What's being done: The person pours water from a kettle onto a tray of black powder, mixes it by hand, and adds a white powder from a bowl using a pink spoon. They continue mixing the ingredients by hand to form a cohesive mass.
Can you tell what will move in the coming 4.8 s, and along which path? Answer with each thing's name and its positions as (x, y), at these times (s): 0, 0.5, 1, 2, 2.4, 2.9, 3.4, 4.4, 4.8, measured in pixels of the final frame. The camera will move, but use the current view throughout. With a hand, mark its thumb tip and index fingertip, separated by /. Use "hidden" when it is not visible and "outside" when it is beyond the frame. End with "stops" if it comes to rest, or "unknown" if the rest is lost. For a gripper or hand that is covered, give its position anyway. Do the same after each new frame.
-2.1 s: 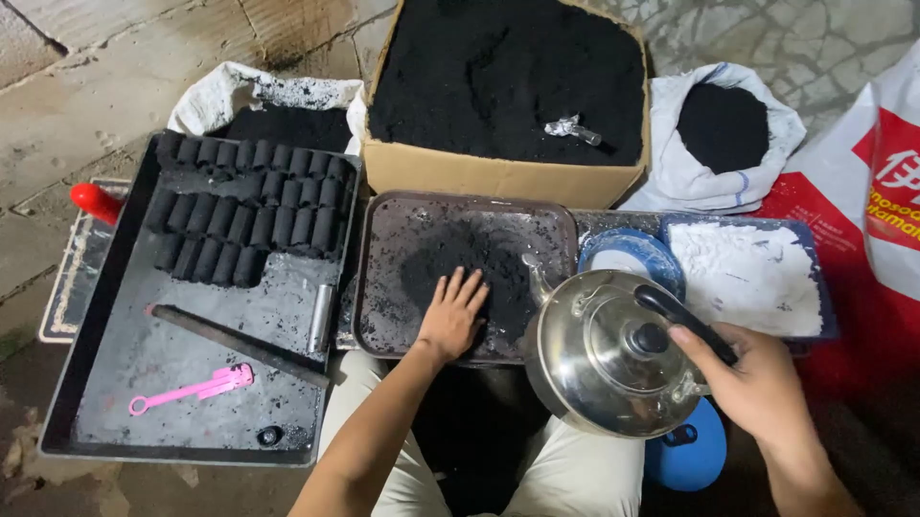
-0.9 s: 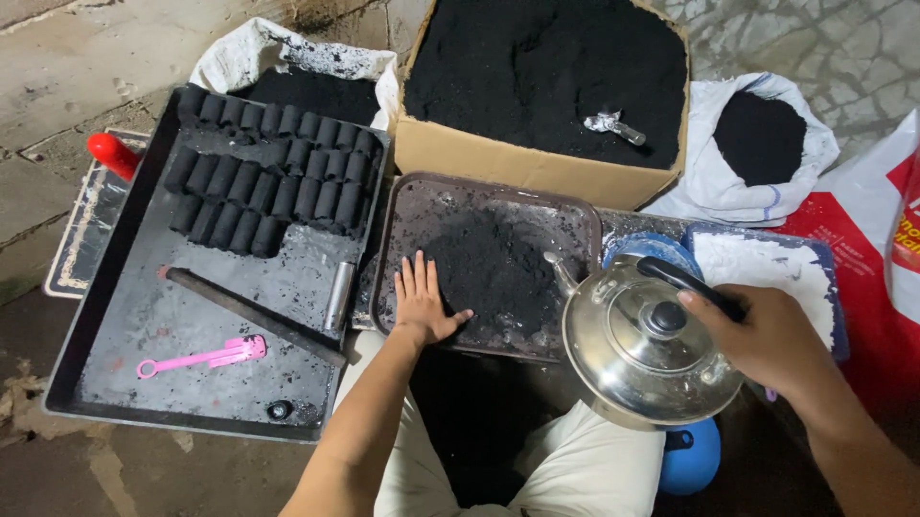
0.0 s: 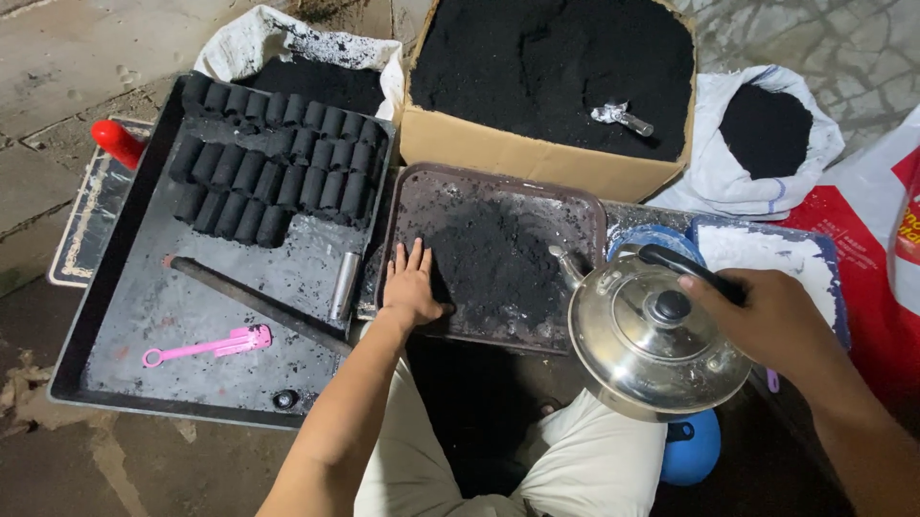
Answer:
steel kettle with black handle: (658, 333) (657, 328) (658, 326) (648, 305) (621, 295) (590, 301) (604, 320) (706, 358) (664, 343)
left hand: (451, 311)/(428, 248) (449, 308)/(427, 247) (450, 310)/(427, 247) (447, 309)/(427, 247) (450, 309)/(423, 245) (435, 305)/(423, 245) stops
right hand: (686, 281)/(702, 321) (669, 268)/(707, 313) (674, 257)/(723, 299) (654, 231)/(684, 243) (624, 220)/(652, 248) (588, 233)/(615, 254) (603, 247)/(626, 266) (707, 284)/(747, 323) (665, 272)/(695, 305)

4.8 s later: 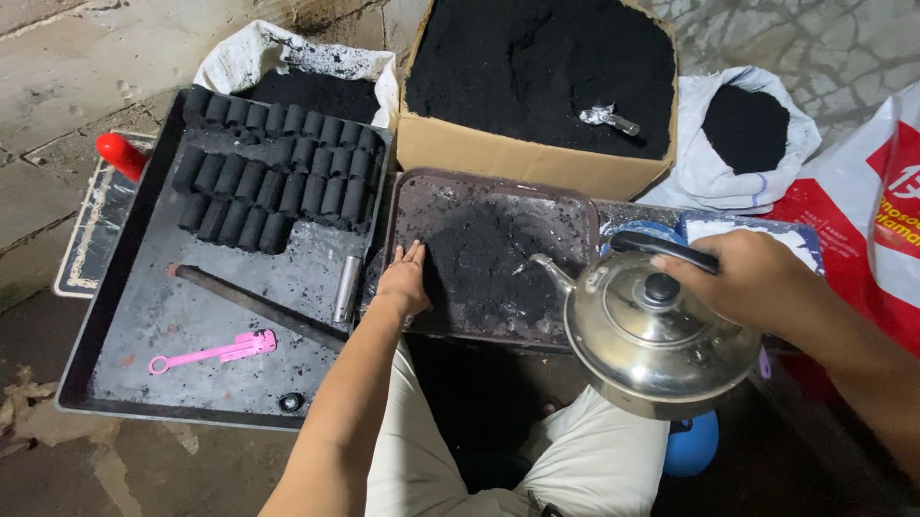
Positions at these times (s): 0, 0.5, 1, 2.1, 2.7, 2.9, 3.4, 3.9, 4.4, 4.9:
steel kettle with black handle: (660, 327) (630, 295) (674, 315) (629, 298) (676, 299) (681, 303) (770, 382) (831, 486) (758, 472) (720, 454)
right hand: (658, 260)/(687, 290) (631, 229)/(650, 243) (667, 245)/(702, 254) (620, 231)/(639, 239) (736, 251)/(774, 291) (761, 263)/(807, 315) outside outside (846, 487)/outside (786, 458)/(778, 495)

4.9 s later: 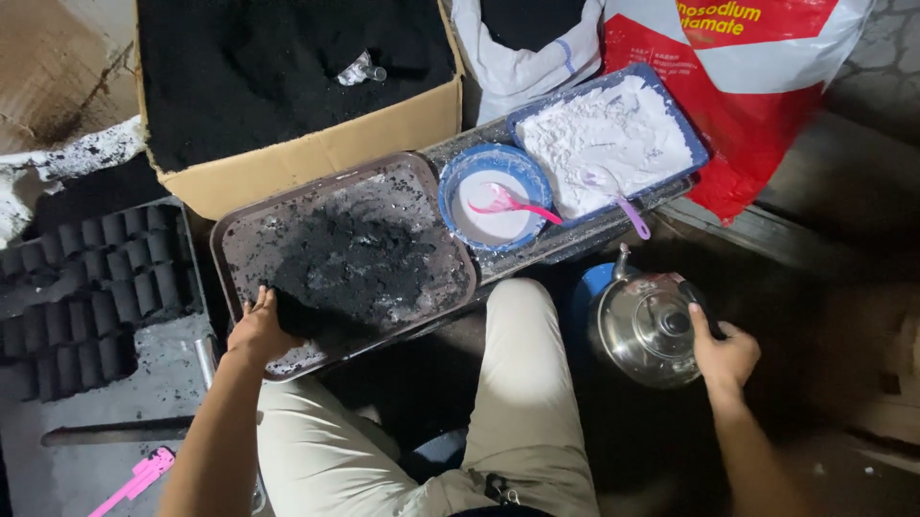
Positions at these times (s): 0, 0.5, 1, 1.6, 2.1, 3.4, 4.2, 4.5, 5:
steel kettle with black handle: (650, 327) (639, 304) (633, 301) stops
left hand: (306, 345)/(271, 289) (302, 344)/(271, 294) (305, 344)/(269, 294) (303, 346)/(270, 290) (307, 344)/(271, 293) (329, 268)/(307, 247) (321, 274)/(316, 258) (311, 260)/(285, 250) (345, 293)/(314, 248)
right hand: (694, 307)/(702, 344) (668, 282)/(689, 299) (670, 281)/(690, 298) (702, 294)/(725, 296) (438, 301)/(437, 278) (336, 266)/(320, 249) (330, 266)/(323, 247) (331, 233)/(331, 207) (344, 312)/(318, 258)

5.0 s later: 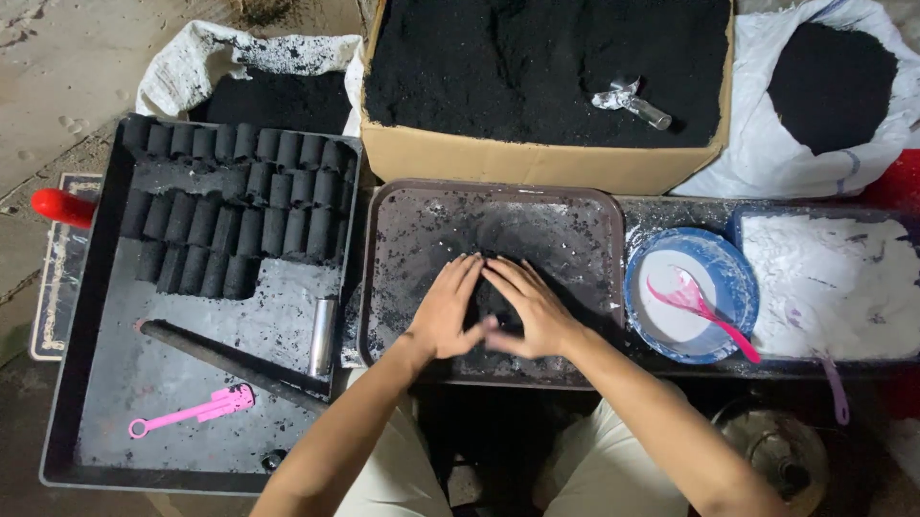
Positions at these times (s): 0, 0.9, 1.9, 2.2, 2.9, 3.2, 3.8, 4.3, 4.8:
left hand: (495, 325)/(483, 261) (471, 302)/(474, 265) (485, 261)/(472, 270) (481, 262)/(470, 273) (480, 279)/(477, 251) (484, 271)/(477, 276) (474, 363)/(465, 277) (456, 329)/(469, 271) (458, 321)/(461, 267)
right hand: (485, 343)/(482, 274) (506, 298)/(498, 271) (487, 258)/(498, 277) (491, 257)/(503, 279) (483, 270)/(481, 256) (484, 262)/(493, 282) (516, 375)/(506, 283) (508, 322)/(493, 273) (510, 326)/(503, 273)

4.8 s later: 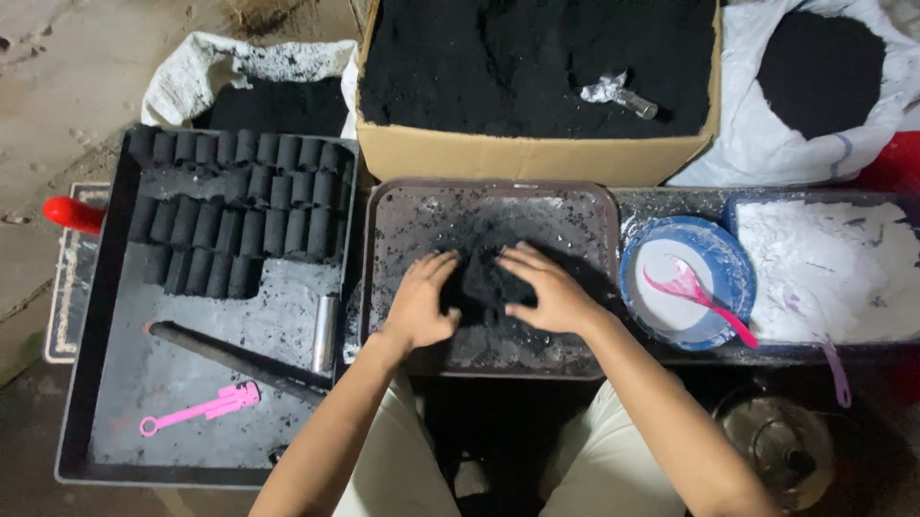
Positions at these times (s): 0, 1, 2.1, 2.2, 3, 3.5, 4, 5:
left hand: (455, 312)/(458, 260) (458, 250)/(454, 225) (484, 296)/(475, 264) (484, 292)/(474, 266) (461, 271)/(456, 265) (465, 275)/(461, 251) (490, 345)/(479, 263) (468, 293)/(467, 263)
right hand: (507, 315)/(499, 263) (511, 253)/(510, 231) (474, 320)/(479, 267) (474, 315)/(479, 269) (490, 297)/(477, 266) (486, 306)/(482, 254) (491, 336)/(491, 262) (508, 285)/(497, 262)

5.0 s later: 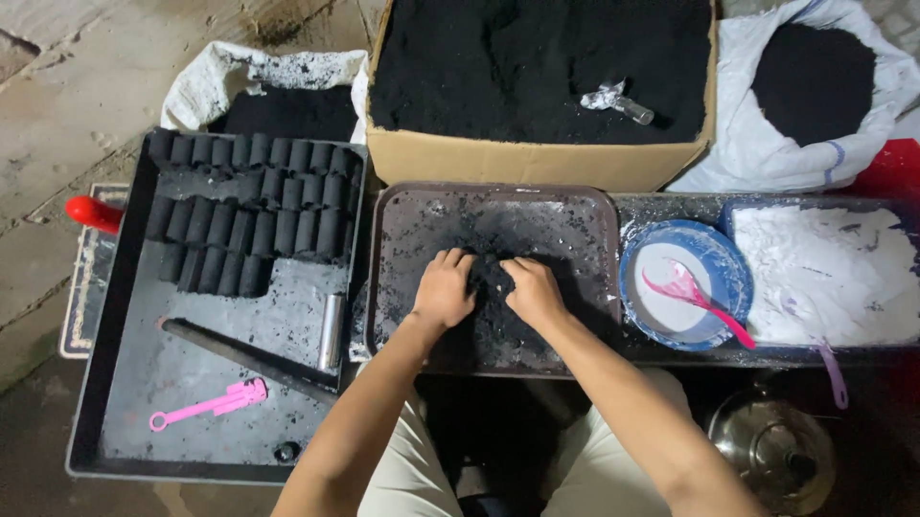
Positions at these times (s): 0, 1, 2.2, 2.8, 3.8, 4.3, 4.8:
mound of black powder mixture: (489, 287) (487, 275) (487, 281) (485, 279) (489, 280) (488, 270) (486, 268)
left hand: (473, 293)/(472, 263) (485, 268)/(482, 263) (481, 303)/(479, 256) (469, 289)/(467, 257) (484, 265)/(472, 235) (483, 270)/(473, 270) (482, 296)/(475, 253)
right hand: (511, 285)/(501, 263) (488, 264)/(494, 273) (484, 308)/(486, 252) (500, 282)/(488, 253) (484, 266)/(497, 229) (485, 264)/(495, 267) (488, 310)/(496, 257)

